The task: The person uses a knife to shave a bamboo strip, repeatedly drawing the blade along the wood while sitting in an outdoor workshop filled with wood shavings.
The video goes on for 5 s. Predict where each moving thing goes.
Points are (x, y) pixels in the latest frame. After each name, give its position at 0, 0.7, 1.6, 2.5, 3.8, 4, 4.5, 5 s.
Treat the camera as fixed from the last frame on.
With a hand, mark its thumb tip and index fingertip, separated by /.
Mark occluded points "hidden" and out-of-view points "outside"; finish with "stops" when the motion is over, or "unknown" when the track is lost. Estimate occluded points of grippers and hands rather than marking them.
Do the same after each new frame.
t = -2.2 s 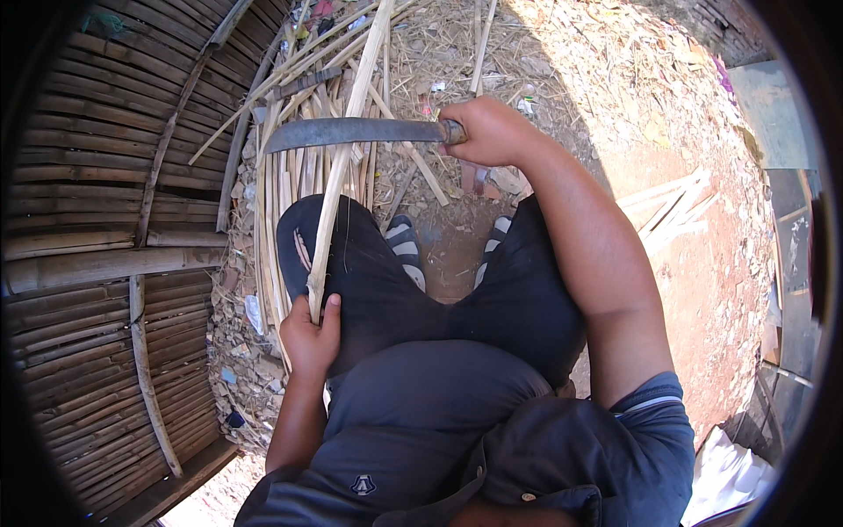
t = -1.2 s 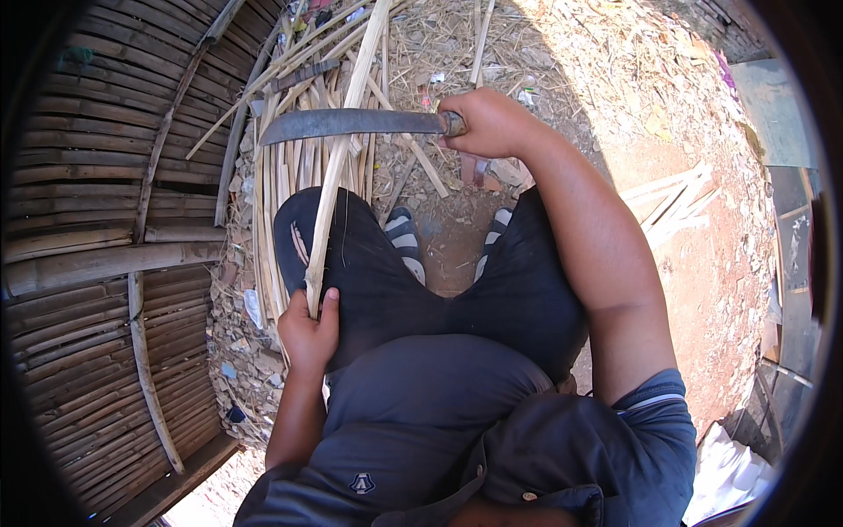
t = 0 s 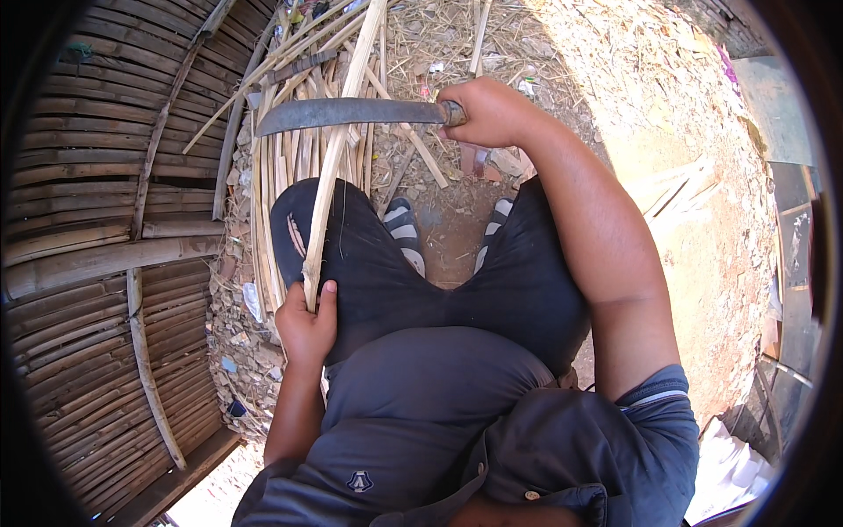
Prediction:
machete with wooden handle: (361, 111) (361, 109) (364, 111) (354, 142) (361, 123) (367, 106) (365, 114) (364, 114)
long pale bamboo strip: (339, 132) (339, 133) (341, 130) (356, 117) stops
right hand: (443, 134)/(445, 109) (444, 136)/(445, 110) (449, 132)/(445, 101) (455, 121)/(449, 102) (459, 118)/(457, 103) (460, 114)/(459, 97) (460, 117)/(453, 97) (456, 122)/(457, 105)

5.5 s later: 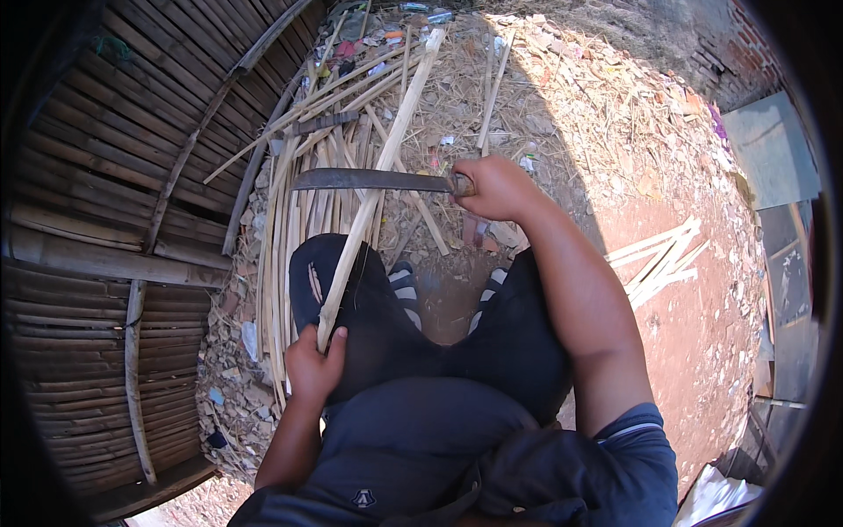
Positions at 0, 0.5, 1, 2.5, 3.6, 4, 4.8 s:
machete with wooden handle: (382, 179) (382, 179) (381, 177) (389, 180) (398, 170) (394, 182) (392, 182)
right hand: (457, 200)/(464, 184) (460, 201)/(461, 187) (455, 204)/(460, 189) (464, 201)/(467, 184) (477, 190)/(478, 174) (478, 194)/(476, 178) (474, 195)/(474, 182)

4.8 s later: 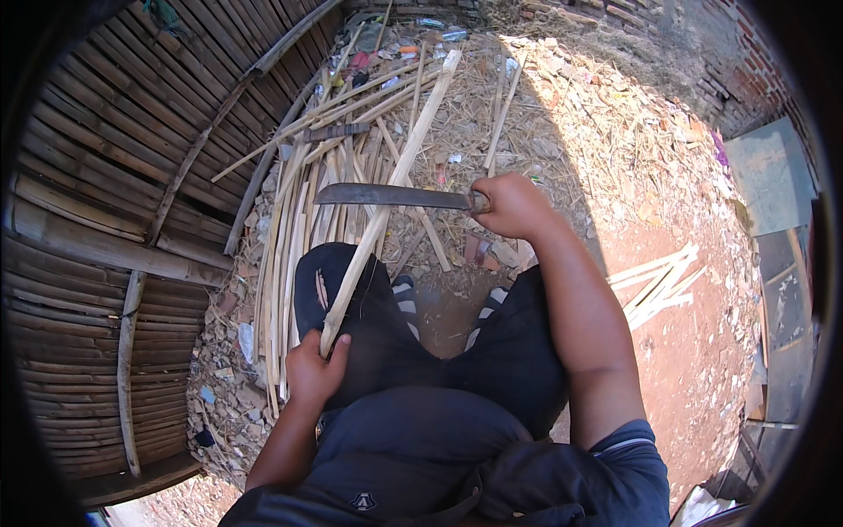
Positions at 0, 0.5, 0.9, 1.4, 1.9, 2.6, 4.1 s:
long pale bamboo strip: (387, 202) (387, 202) (387, 202) (385, 200) (384, 200) (384, 200) (374, 212)
right hand: (480, 214)/(481, 202) (479, 216)/(479, 207) (477, 218)/(478, 208) (468, 223)/(475, 208) stops

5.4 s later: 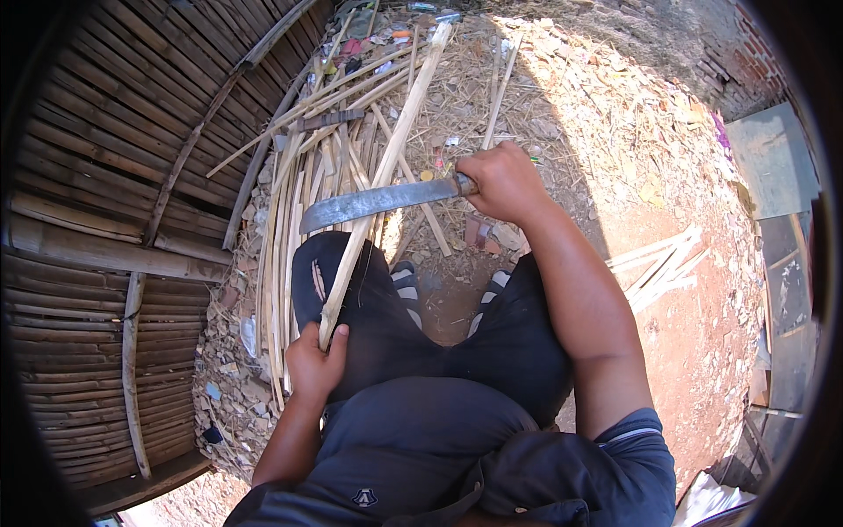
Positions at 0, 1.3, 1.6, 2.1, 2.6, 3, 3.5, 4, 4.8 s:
machete with wooden handle: (389, 198) (391, 196) (389, 192) (398, 169) (402, 164) (402, 166) (402, 169) (403, 169) (392, 186)

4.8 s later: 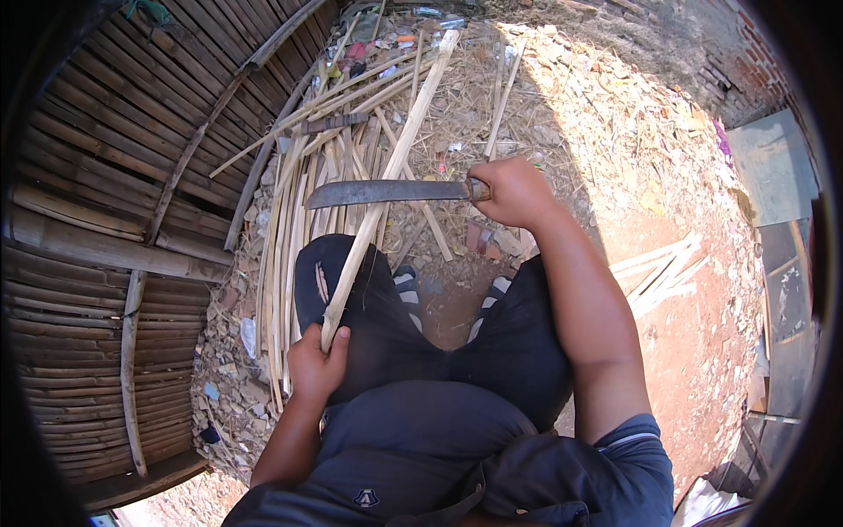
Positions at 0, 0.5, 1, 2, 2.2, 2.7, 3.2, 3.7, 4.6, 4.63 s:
machete with wooden handle: (396, 191) (406, 170) (403, 183) (398, 188) stops

